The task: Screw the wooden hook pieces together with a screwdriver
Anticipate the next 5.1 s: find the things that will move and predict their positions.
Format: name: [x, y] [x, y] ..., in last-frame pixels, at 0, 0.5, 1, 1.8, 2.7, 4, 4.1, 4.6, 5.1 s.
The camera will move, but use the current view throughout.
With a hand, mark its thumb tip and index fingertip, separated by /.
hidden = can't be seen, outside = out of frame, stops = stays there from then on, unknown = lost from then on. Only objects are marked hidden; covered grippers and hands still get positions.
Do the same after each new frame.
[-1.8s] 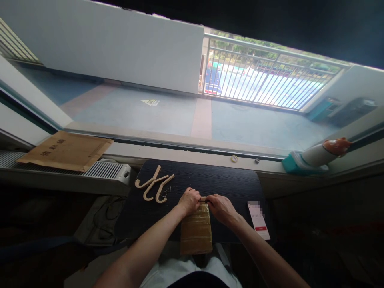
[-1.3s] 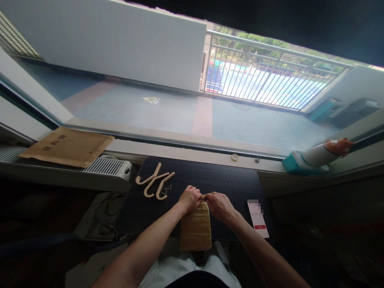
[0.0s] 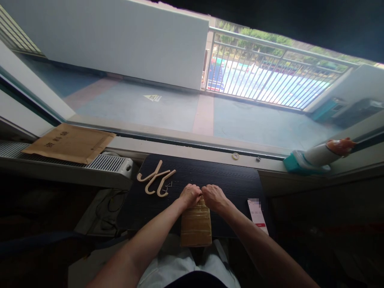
black-handled screwdriver: hidden [213, 191] [214, 195] [221, 182] [217, 187] [214, 189] stops
right hand: [206, 195]/[203, 196] [218, 190]/[216, 193] [218, 199]/[216, 196] [219, 185]/[217, 187] [216, 191]/[214, 188] [211, 193]/[211, 194] stops

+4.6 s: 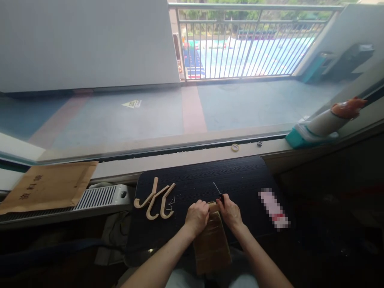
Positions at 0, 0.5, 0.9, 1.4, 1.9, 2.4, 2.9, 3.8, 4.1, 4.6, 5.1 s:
black-handled screwdriver: [220, 195] [219, 194] [218, 194] [216, 195] [216, 195] [220, 200] [220, 198] [218, 194] [216, 195] [213, 191] [214, 191]

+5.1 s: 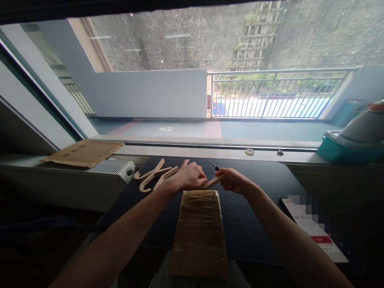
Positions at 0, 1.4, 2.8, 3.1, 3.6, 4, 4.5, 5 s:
black-handled screwdriver: [216, 168] [220, 170] [221, 175] [219, 176] [218, 178] [219, 175] [218, 172] [205, 187]
wooden hook piece: [209, 184] [209, 185] [213, 191] [212, 191] [212, 193] [210, 191] [209, 191] [202, 193]
left hand: [207, 181]/[205, 187] [199, 188]/[210, 186] [205, 193]/[212, 189] [208, 189]/[212, 187] [207, 192]/[211, 189] [205, 194]/[209, 193] stops
right hand: [216, 174]/[224, 175] [220, 178]/[221, 180] [222, 184]/[223, 185] [221, 184]/[222, 185] [220, 189]/[220, 189] [216, 184]/[217, 185] [215, 178]/[217, 180] [205, 190]/[209, 194]

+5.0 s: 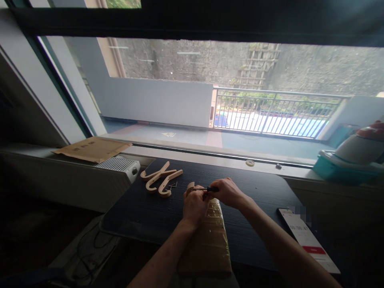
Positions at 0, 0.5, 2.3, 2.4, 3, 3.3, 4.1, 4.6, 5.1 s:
black-handled screwdriver: [210, 189] [208, 189] [210, 196] [208, 196] [207, 194] [208, 196] [209, 193] [209, 191] [228, 187]
wooden hook piece: [206, 194] [205, 195] [200, 196] [199, 194] [200, 193] [202, 198] [202, 196] [203, 198] [212, 200]
right hand: [210, 192]/[213, 196] [210, 192]/[210, 195] [208, 194]/[207, 198] [208, 194]/[207, 196] [209, 194]/[208, 196] [212, 199]/[210, 200] [211, 198]/[214, 201] [210, 198]/[214, 200] [228, 189]/[225, 190]

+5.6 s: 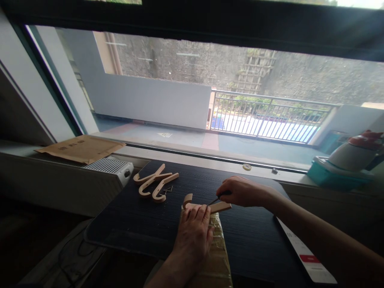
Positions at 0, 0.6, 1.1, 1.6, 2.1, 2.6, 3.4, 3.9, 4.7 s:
black-handled screwdriver: [220, 197] [211, 198] [213, 198] [210, 201] [210, 199] [211, 196] [210, 194] [210, 199] [211, 197]
right hand: [222, 199]/[220, 203] [216, 197]/[211, 203] [219, 199]/[209, 195] [210, 198]/[214, 194] [210, 194]/[213, 194] [214, 194]/[213, 198] [209, 197]/[210, 192] [211, 196]/[214, 192] [210, 191]/[216, 194]

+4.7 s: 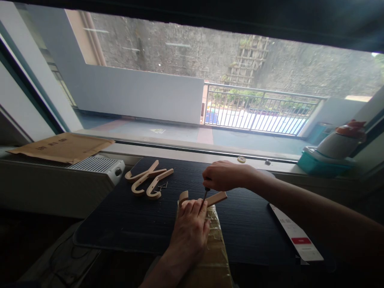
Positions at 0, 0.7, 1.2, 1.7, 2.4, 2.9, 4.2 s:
right hand: [205, 184]/[212, 188] [209, 188]/[203, 185] [209, 189]/[206, 186] [209, 190]/[208, 185] [210, 187]/[209, 189] stops

